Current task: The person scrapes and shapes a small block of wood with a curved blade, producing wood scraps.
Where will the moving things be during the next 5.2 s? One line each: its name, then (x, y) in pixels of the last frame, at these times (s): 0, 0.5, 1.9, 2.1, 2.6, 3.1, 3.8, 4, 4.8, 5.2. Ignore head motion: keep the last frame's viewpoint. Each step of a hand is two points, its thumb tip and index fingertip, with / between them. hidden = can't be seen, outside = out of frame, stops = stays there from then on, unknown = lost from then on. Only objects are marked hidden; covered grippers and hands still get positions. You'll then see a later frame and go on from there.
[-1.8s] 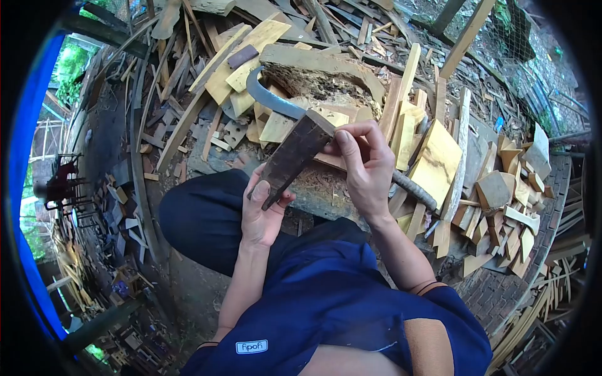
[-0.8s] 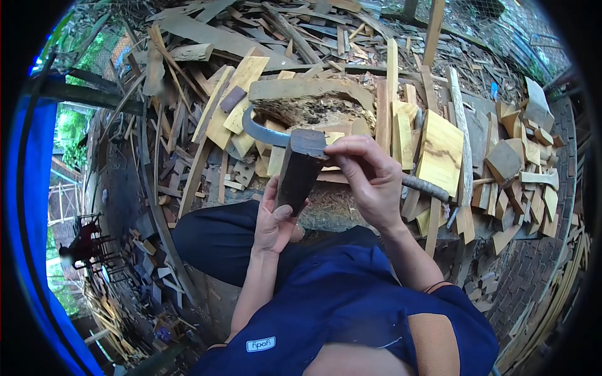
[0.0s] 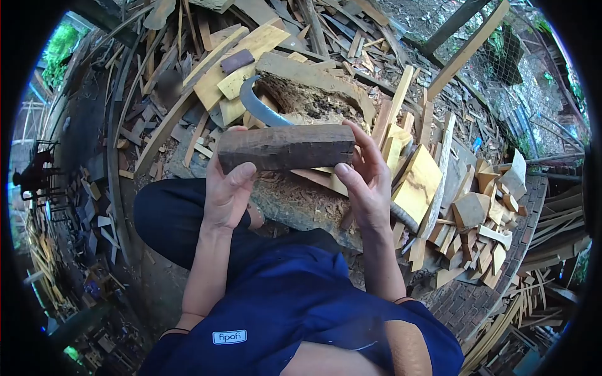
dark brown wood block: (287, 148) (292, 153) (283, 166) (281, 167) (268, 175) (265, 173) (255, 163) (257, 164) (271, 155) (281, 166)
long-handled curved blade: (285, 122) (285, 122) (285, 122) (285, 122) (285, 122) (285, 122) (302, 137) (299, 138) (340, 143) (345, 149)
left hand: (254, 169)/(243, 127) (274, 183)/(247, 124) (301, 195)/(290, 160) (298, 195)/(286, 160) (258, 166)/(288, 169) (254, 164)/(280, 164) (259, 164)/(268, 161) (263, 164)/(267, 162) (283, 157)/(273, 153) (288, 170)/(286, 166)
right hand: (338, 167)/(347, 123) (335, 172)/(346, 134) (308, 159)/(307, 155) (308, 155)/(310, 155) (307, 148)/(304, 152) (300, 153)/(295, 146) (315, 158)/(315, 145) (315, 157)/(316, 140) (330, 160)/(339, 150) (338, 170)/(344, 160)

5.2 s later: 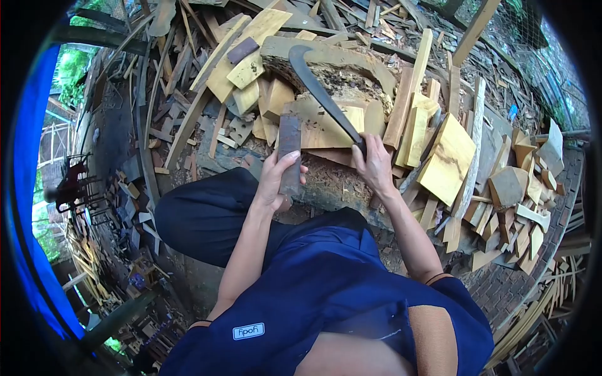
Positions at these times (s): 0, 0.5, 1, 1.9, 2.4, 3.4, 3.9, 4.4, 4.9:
dark brown wood block: (290, 150) (292, 142) (288, 138) (287, 131) (284, 132) (302, 138) (296, 143) (280, 177) (282, 136)
long-handled curved blade: (347, 127) (341, 130) (334, 130) (336, 136) (333, 132) (334, 133) (341, 124) (332, 125) (344, 126)
left hand: (296, 154)/(296, 149) (285, 149)/(292, 139) (286, 153)/(280, 134) (292, 147)/(278, 128) (275, 132)/(278, 135) (294, 166)/(305, 137) (265, 163)/(273, 136) (234, 178)/(265, 152) (269, 145)/(266, 124)
right hand: (355, 148)/(361, 137) (350, 155)/(352, 138) (347, 156)/(346, 138) (351, 163)/(348, 147) (352, 162)/(347, 141) (349, 156)/(346, 141) (354, 150)/(352, 131) (348, 152)/(346, 135) (353, 150)/(353, 132)

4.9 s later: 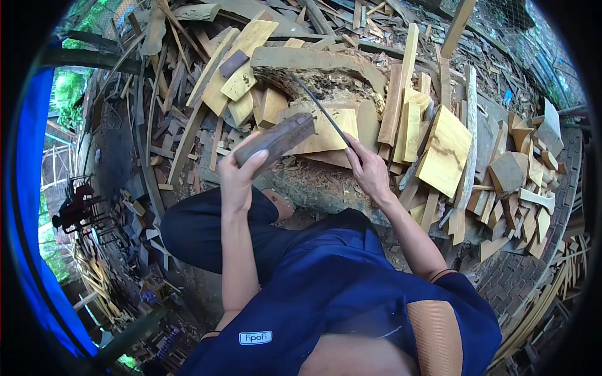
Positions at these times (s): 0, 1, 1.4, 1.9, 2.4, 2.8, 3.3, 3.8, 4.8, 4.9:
dark brown wood block: (276, 143) (278, 130) (279, 129) (281, 131) (281, 131) (282, 132) (282, 128) (281, 127) (290, 132) (290, 130)
long-handled curved blade: (337, 128) (303, 118) (311, 117) (317, 111) (303, 122) (326, 119) (323, 119) (317, 121) (326, 117) (324, 125)
left hand: (264, 153)/(260, 133) (276, 127)/(265, 121) (282, 132)/(270, 126) (287, 135)/(269, 125) (287, 136)/(267, 124) (288, 139)/(269, 126) (287, 135)/(269, 121) (286, 134)/(268, 120) (285, 129)/(272, 123) (287, 126)/(274, 121)
right hand: (348, 151)/(346, 133) (321, 144)/(325, 138) (320, 140)/(328, 134) (325, 138)/(333, 132) (315, 152)/(324, 147) (336, 146)/(343, 139) (330, 146)/(338, 140) (321, 147)/(330, 141) (333, 142)/(342, 139) (336, 148)/(343, 145)

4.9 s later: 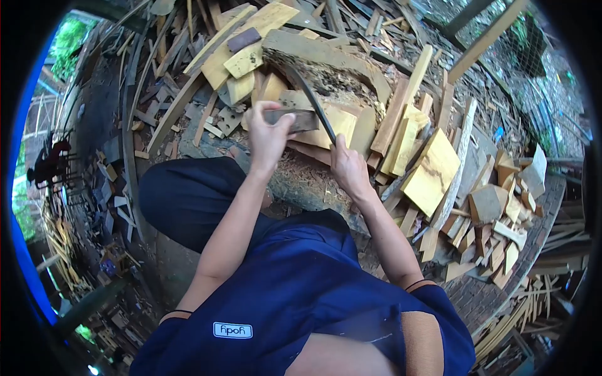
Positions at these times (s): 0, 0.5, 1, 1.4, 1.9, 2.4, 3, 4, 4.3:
dark brown wood block: (293, 119) (299, 123) (297, 123) (303, 130) (293, 130) (276, 118) (287, 103) (296, 110) (291, 111)
long-handled curved blade: (325, 122) (331, 129) (338, 129) (341, 121) (335, 128) (333, 109) (334, 104) (360, 103) (336, 117)
left hand: (291, 115)/(278, 107) (306, 122)/(296, 113) (301, 121)/(291, 111) (307, 133)/(300, 124) (296, 136)/(286, 126) (278, 127)/(266, 117) (287, 111)/(271, 83) (294, 124)/(283, 101) (289, 124)/(277, 105)
right hand: (333, 147)/(340, 146) (338, 153)/(345, 150) (343, 154)/(350, 147) (343, 148)/(351, 145) (340, 153)/(349, 153) (333, 157)/(348, 134) (338, 152)/(346, 115) (356, 149)/(368, 116) (341, 154)/(348, 125)

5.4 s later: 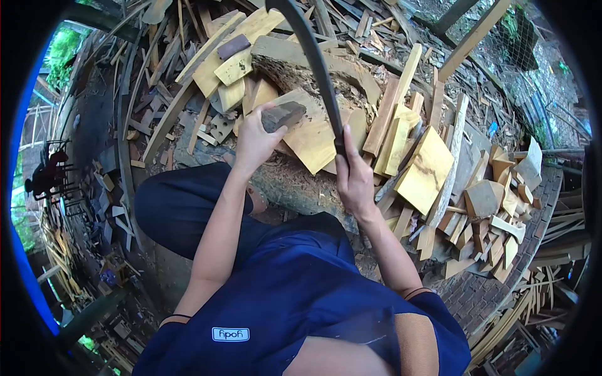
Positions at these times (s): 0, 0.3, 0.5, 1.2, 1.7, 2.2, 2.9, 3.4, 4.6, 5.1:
dark brown wood block: (283, 117) (280, 117) (281, 116) (292, 103) (280, 102) (274, 119) (279, 111) (285, 109) (285, 113) (285, 121)
long-handled curved blade: (333, 113) (326, 128) (327, 115) (322, 131) (320, 132) (324, 128) (321, 125) (321, 126) (333, 115) (332, 115)
left hand: (283, 128)/(272, 105) (278, 130)/(267, 108) (278, 129)/(267, 107) (299, 113)/(283, 103) (287, 111)/(274, 104) (268, 119)/(258, 109) (277, 107)/(262, 100) (290, 108)/(275, 97) (284, 113)/(273, 102) (284, 132)/(274, 113)
right hand: (333, 157)/(344, 124) (335, 161)/(340, 133) (331, 158)/(341, 126) (330, 164)/(335, 137) (326, 167)/(332, 142) (331, 162)/(337, 134) (330, 158)/(334, 130) (331, 159)/(334, 131) (334, 151)/(343, 118) (334, 155)/(342, 126)

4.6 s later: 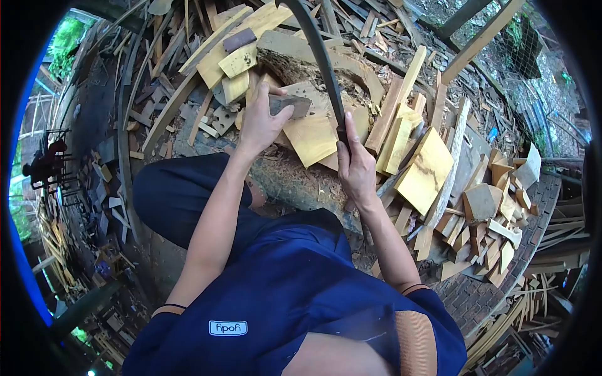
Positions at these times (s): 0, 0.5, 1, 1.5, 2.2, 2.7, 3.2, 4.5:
dark brown wood block: (290, 106) (289, 113) (286, 116) (280, 114) (286, 131) (277, 117) (282, 113) (286, 102)
long-handled curved blade: (338, 109) (337, 110) (340, 110) (328, 128) (323, 131) (330, 108) (324, 121) (331, 105)
left hand: (289, 106)/(278, 94) (288, 124)/(279, 106) (284, 129)/(273, 109) (282, 127)/(273, 109) (266, 126)/(269, 124) (275, 121)/(255, 110) (283, 113)/(261, 103) (290, 109)/(269, 92)
right hand: (337, 145)/(348, 113) (337, 150)/(347, 121) (342, 147)/(355, 116) (332, 160)/(339, 132) (327, 159)/(331, 132) (337, 143)/(341, 114) (334, 148)/(336, 122) (331, 142)/(340, 107)

